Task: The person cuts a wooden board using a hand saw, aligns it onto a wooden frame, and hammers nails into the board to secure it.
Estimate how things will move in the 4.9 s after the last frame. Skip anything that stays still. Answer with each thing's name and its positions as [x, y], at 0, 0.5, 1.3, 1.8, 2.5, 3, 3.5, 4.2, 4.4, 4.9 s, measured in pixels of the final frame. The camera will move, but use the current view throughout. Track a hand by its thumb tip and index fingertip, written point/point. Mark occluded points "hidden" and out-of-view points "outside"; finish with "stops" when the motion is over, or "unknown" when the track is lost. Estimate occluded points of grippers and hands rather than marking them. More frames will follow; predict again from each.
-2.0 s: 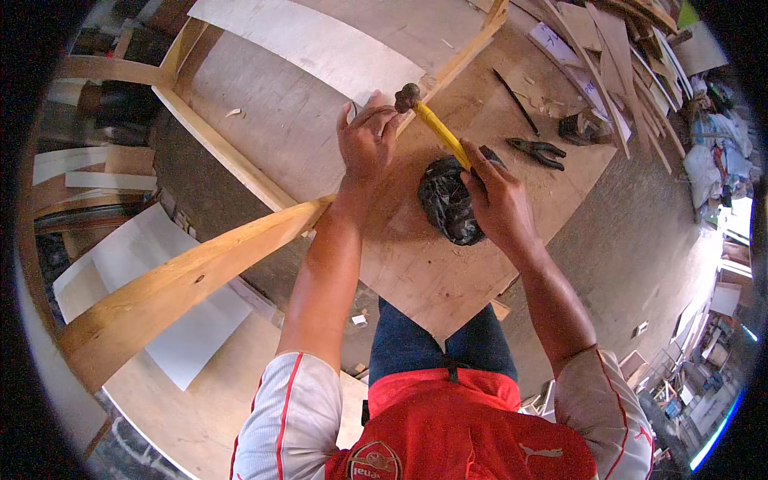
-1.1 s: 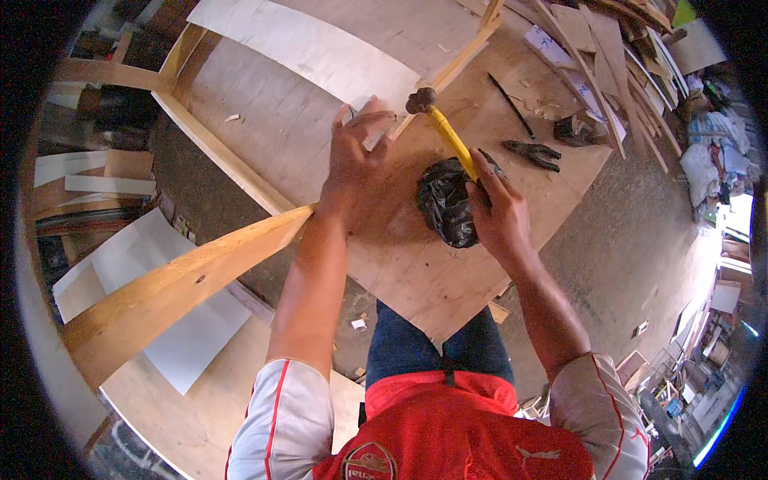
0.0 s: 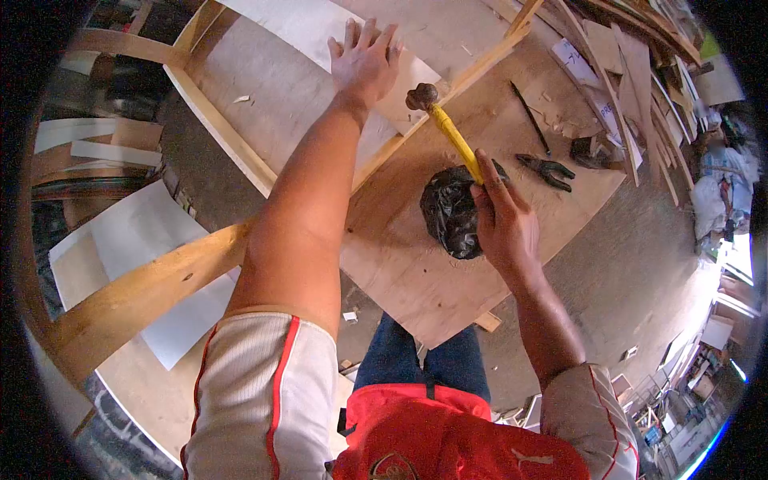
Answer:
yellow-handled hammer: [456, 139] [450, 143] [447, 141] [445, 144] [464, 143] [442, 150] [457, 139] [444, 144] [443, 155] [444, 138]
right hand: [474, 189]/[479, 151] [472, 191]/[474, 153] [471, 194]/[473, 156] [469, 193]/[468, 156] [469, 193]/[480, 154] [469, 197]/[467, 159] [472, 190]/[481, 153] [467, 194]/[469, 155] [462, 199]/[464, 162] [464, 189]/[468, 151]

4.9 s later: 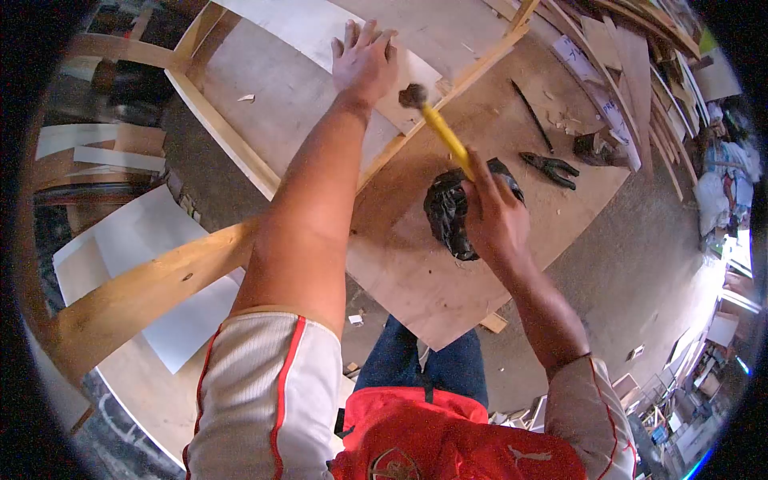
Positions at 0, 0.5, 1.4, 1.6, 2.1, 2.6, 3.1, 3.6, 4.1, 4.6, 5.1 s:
yellow-handled hammer: [448, 136] [451, 140] [452, 135] [445, 148] [524, 134] [524, 149] [527, 155] stops
black plastic bag: [452, 212] [452, 212] [452, 212] [452, 212] [452, 212] [452, 212] [455, 201] [469, 209] [477, 216] [466, 201] [469, 203]
left hand: [394, 43]/[391, 28] [390, 44]/[390, 28] [392, 44]/[391, 29] [391, 46]/[390, 32] [407, 51]/[390, 21] [372, 63]/[325, 64] [383, 99]/[390, 111] [445, 152]/[440, 152] [487, 195]/[482, 182] [450, 200]/[456, 182] [454, 203]/[458, 188]
right hand: [468, 187]/[471, 148] [471, 180]/[474, 146] [474, 186]/[475, 147] [475, 189]/[474, 152] [544, 176]/[545, 145] [529, 195]/[535, 172] [498, 204]/[504, 206] [504, 189]/[497, 191] [504, 185]/[497, 182] [499, 202]/[497, 193] [494, 194]/[495, 191]

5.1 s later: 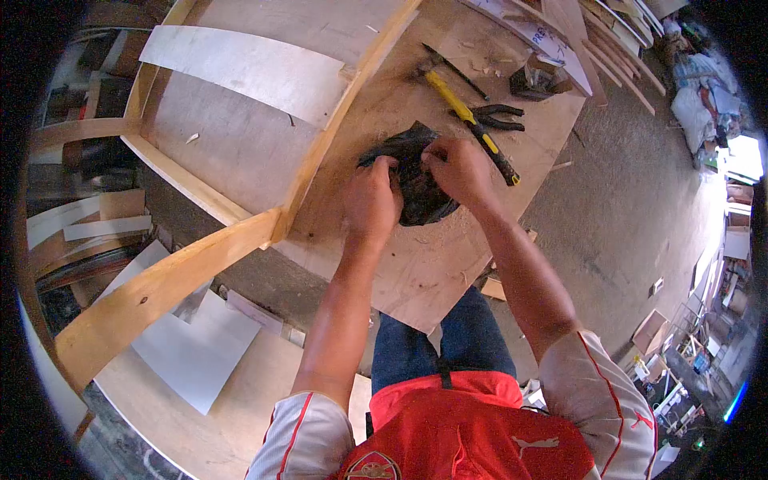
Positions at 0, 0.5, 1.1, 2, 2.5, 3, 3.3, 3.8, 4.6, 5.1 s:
yellow-handled hammer: [462, 113] [462, 113] [462, 113] [462, 113] [462, 113] [462, 113] [462, 113] [462, 113] [451, 92] [434, 95]
small metal nail: hidden hidden hidden [401, 144] [340, 67] stops
left hand: [389, 180]/[389, 164] [404, 185]/[399, 170] [383, 192]/[381, 181] [400, 154]/[397, 151] [344, 70]/[336, 71] [345, 70]/[338, 71] [345, 69]/[335, 70] [344, 74]/[336, 72] stops
right hand: [428, 158]/[430, 155] [429, 156]/[433, 161] [407, 179]/[405, 177] [408, 139]/[405, 139] [478, 143]/[485, 125] [483, 147]/[490, 129] [483, 146]/[491, 129] [484, 145]/[494, 130] [469, 141]/[480, 134] [441, 151]/[453, 132]

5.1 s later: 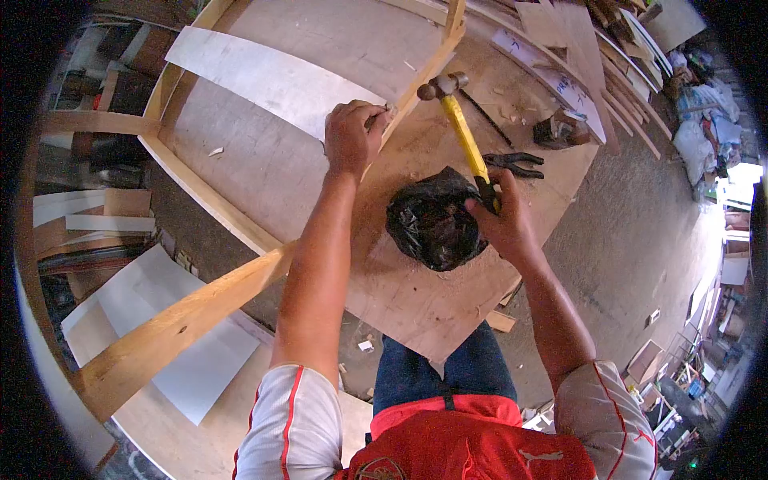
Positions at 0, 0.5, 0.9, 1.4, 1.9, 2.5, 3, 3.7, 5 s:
yellow-handled hammer: [469, 143] [428, 145] [427, 142] [446, 136] [442, 142] [434, 135] [431, 123] [428, 125] [426, 134]
left hand: [386, 116]/[380, 111] [384, 118]/[379, 113] [386, 118]/[381, 113] [386, 123]/[380, 113] [351, 74]/[331, 57] [349, 74]/[329, 56] [348, 74]/[329, 58] [349, 75]/[329, 60] [347, 75]/[330, 65]
right hand: [474, 200]/[486, 182] [448, 190]/[447, 157] [446, 186]/[446, 153] [461, 182]/[465, 150] [463, 187]/[463, 154] [456, 177]/[455, 138] [456, 168]/[455, 125] [459, 170]/[454, 132] [450, 179]/[448, 137]

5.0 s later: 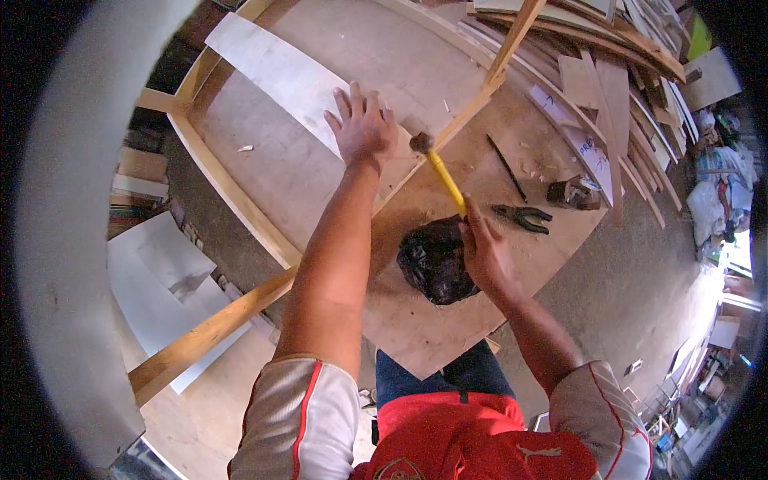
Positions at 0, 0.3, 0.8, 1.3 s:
yellow-handled hammer: [449, 184] [465, 211] [457, 209] [455, 190]
right hand: [462, 231]/[468, 194] [467, 247]/[477, 214] [468, 248]/[472, 217] [464, 236]/[472, 201]

